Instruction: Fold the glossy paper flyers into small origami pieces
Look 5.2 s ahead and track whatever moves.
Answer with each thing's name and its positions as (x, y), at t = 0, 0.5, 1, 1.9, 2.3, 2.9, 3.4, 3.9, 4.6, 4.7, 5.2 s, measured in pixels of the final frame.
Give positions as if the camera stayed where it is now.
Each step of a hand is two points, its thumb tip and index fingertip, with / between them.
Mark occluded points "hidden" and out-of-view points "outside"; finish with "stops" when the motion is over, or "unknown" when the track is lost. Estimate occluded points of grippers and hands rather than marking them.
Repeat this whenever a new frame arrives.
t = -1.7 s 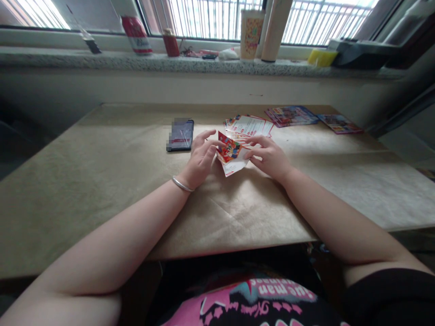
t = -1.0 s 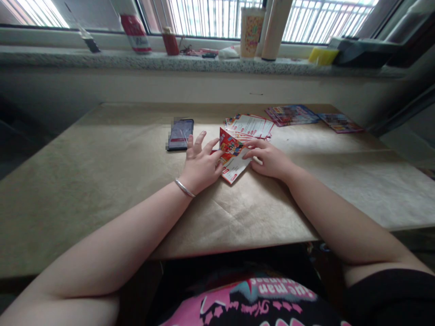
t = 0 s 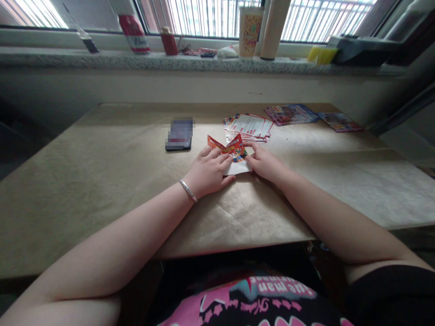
left hand: (234, 176)/(234, 160) (234, 176)/(234, 160) (233, 176)/(239, 165) (235, 181)/(236, 168) (237, 187)/(232, 141) (236, 187)/(234, 146) (232, 179)/(236, 150) (231, 168)/(235, 151) (229, 162)/(234, 144) (228, 160)/(232, 143) (231, 156)/(229, 145)
right hand: (246, 159)/(241, 147) (251, 156)/(242, 148) (244, 155)/(241, 149) (242, 152)/(242, 149) (242, 152)/(250, 156) (239, 161)/(242, 159) (239, 162)/(243, 162) (239, 171)/(232, 156) (235, 162)/(239, 151) (235, 159)/(238, 150) (236, 158)/(231, 149)

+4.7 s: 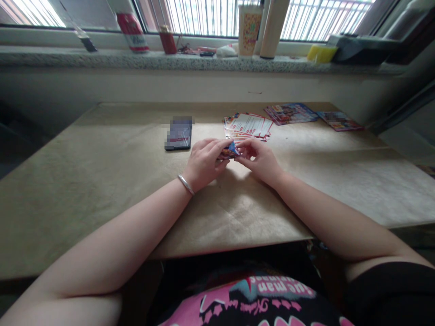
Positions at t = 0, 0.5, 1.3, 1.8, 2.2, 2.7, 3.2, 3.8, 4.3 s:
left hand: (227, 160)/(231, 142) (231, 156)/(228, 145) (231, 157)/(229, 155) (229, 154)/(226, 154) (230, 155)/(225, 156) (231, 156)/(225, 156) (229, 156)/(224, 156) (229, 155)/(223, 156) (228, 154)/(228, 148)

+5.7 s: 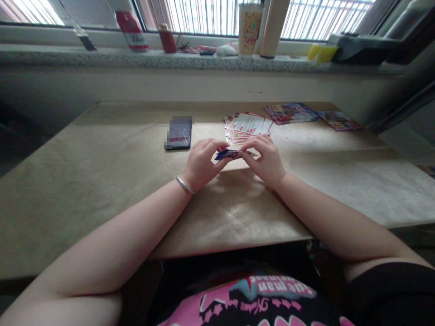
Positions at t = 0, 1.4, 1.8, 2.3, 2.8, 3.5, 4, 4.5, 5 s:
colorful folded paper flyer: (230, 155) (229, 154) (232, 145) (230, 157) (230, 163) (231, 163) (232, 163) (232, 163) (233, 156)
left hand: (231, 157)/(228, 148) (221, 145)/(217, 142) (229, 160)/(223, 134) (223, 148)/(221, 143) (229, 152)/(222, 153) (232, 161)/(228, 150) (229, 158)/(227, 148) (226, 154)/(225, 144) (233, 168)/(235, 163)
right hand: (240, 152)/(242, 155) (240, 152)/(238, 145) (243, 143)/(244, 141) (239, 151)/(236, 156) (236, 161)/(232, 152) (234, 159)/(235, 158) (242, 153)/(241, 134) (245, 156)/(239, 155) (248, 158)/(245, 160)

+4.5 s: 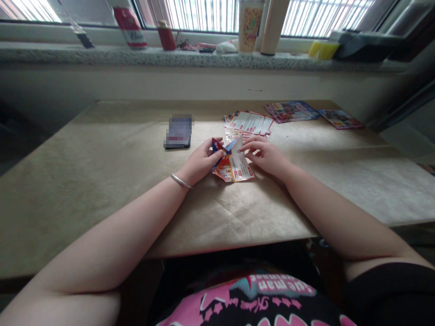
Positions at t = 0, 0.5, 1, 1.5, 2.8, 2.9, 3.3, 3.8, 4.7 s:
colorful folded paper flyer: (232, 161) (233, 155) (233, 150) (234, 148) (234, 149) (235, 152) (230, 156) (233, 160) (234, 149)
left hand: (226, 153)/(225, 142) (233, 166)/(235, 162) (232, 170)/(238, 165) (232, 170)/(240, 161) (238, 180)/(237, 160) (239, 178)/(238, 152) (222, 149)/(215, 124) (236, 166)/(227, 146) (235, 161)/(233, 160)
right hand: (245, 155)/(239, 153) (248, 156)/(244, 158) (243, 159)/(244, 161) (242, 156)/(248, 143) (244, 153)/(247, 147) (244, 153)/(247, 147) (242, 154)/(246, 141) (246, 144)/(263, 135) (240, 150)/(243, 144)

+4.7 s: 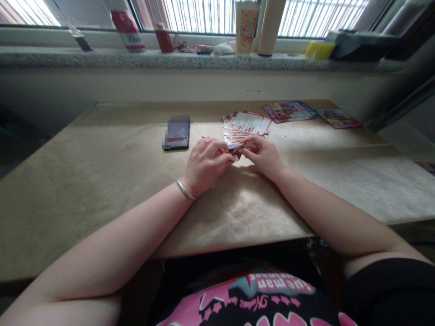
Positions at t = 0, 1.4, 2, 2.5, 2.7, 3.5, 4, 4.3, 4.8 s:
left hand: (233, 162)/(232, 160) (226, 153)/(225, 138) (228, 161)/(227, 149) (226, 157)/(227, 147) (232, 158)/(229, 148) (225, 151)/(226, 150) (231, 156)/(229, 154) stops
right hand: (238, 151)/(241, 145) (229, 161)/(234, 142) (232, 156)/(231, 149) (233, 155)/(232, 152) (236, 151)/(233, 151) (239, 151)/(239, 149) (234, 153)/(236, 157) (231, 156)/(233, 156) (231, 156)/(233, 157)

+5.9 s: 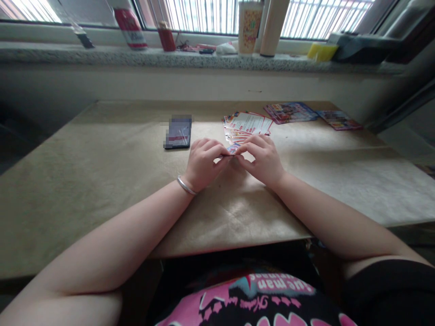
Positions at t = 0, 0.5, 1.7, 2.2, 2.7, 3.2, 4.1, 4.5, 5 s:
colorful folded paper flyer: (232, 150) (232, 150) (233, 147) (234, 143) (235, 143) (234, 139) (230, 147) (232, 144) (235, 145)
left hand: (232, 157)/(227, 157) (232, 156)/(227, 157) (224, 151)/(224, 151) (217, 147)/(219, 144) (221, 151)/(224, 149) (217, 148)/(207, 130) (223, 151)/(225, 147) (219, 150)/(220, 142) (218, 156)/(226, 144)
right hand: (237, 155)/(237, 156) (238, 153)/(238, 155) (244, 147)/(244, 148) (248, 145)/(245, 141) (250, 143)/(246, 140) (246, 144)/(253, 140) (240, 151)/(238, 151) (244, 149)/(249, 152) (247, 151)/(244, 139)

